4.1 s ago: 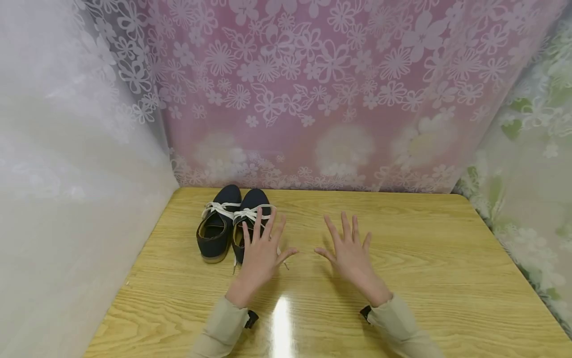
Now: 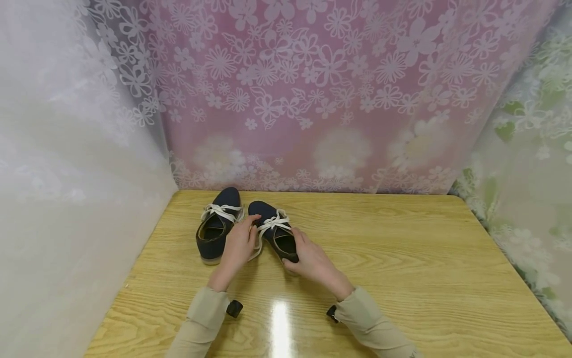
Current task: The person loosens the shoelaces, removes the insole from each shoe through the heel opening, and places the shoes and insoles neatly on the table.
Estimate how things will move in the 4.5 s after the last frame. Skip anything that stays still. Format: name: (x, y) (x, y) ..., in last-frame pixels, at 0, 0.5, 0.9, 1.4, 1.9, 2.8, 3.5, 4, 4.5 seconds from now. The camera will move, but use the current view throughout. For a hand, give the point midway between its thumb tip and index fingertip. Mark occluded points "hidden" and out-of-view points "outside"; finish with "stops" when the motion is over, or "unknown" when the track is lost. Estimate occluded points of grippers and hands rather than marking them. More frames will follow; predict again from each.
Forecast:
navy canvas shoe: (275, 232) (278, 232) (281, 235) (285, 237) (292, 241) (299, 243) (304, 248) (307, 250) (308, 254)
white shoelace: (273, 223) (278, 224) (282, 228) (287, 231) (296, 235) (303, 238) (308, 245) (311, 247) (313, 250)
left hand: (266, 222) (274, 227) (279, 232) (285, 236) (295, 243) (297, 238) (302, 243) (306, 246) (306, 250)
right hand: (293, 242) (297, 240) (307, 239) (314, 240) (326, 240) (320, 239) (324, 245) (328, 247) (329, 251)

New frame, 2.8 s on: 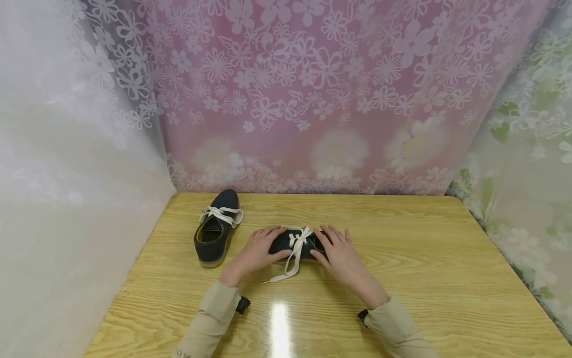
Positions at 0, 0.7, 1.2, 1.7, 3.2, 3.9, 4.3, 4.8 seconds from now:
navy canvas shoe: (297, 245) (302, 249) (305, 251) (306, 255) (306, 260) stops
white shoelace: (301, 240) (306, 246) (309, 248) (311, 251) stops
left hand: (295, 240) (301, 245) (304, 248) (305, 251) (311, 258) (311, 258) (311, 259) (312, 254)
right hand: (318, 240) (322, 246) (326, 248) (327, 252) (327, 245) (342, 230) (334, 244) (326, 250)

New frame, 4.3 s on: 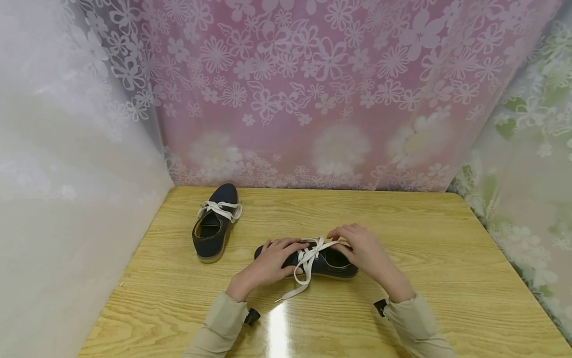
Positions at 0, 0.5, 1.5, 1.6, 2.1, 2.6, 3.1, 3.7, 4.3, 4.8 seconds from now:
right hand: (335, 242) (327, 248) (342, 238) (338, 245) (328, 248) (349, 233) (332, 242) (324, 250) (346, 231) (329, 250)

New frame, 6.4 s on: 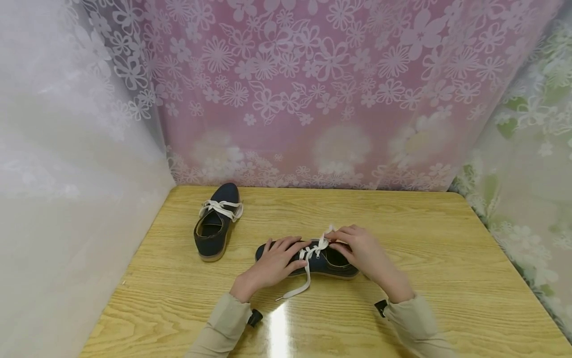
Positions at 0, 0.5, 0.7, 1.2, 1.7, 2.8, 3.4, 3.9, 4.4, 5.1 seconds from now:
right hand: (334, 243) (336, 236) (343, 228) (325, 249) (328, 247) (327, 243) (317, 249) (331, 240) (319, 245) (327, 239)

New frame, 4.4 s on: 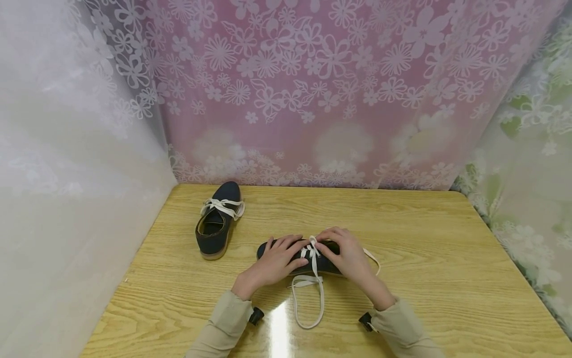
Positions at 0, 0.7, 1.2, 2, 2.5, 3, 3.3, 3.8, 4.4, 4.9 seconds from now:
right hand: (321, 243) (329, 237) (347, 227) (328, 247) (350, 226) (327, 245) (345, 229) (325, 247) (327, 247) (349, 228)

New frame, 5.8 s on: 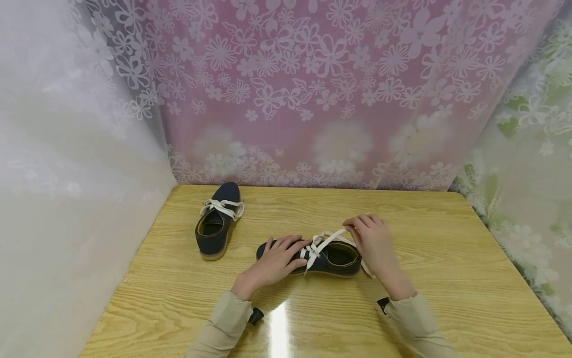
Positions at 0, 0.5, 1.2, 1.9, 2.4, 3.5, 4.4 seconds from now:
right hand: (348, 228) (330, 239) (340, 227) (326, 240) (320, 253) (332, 238) (329, 240)

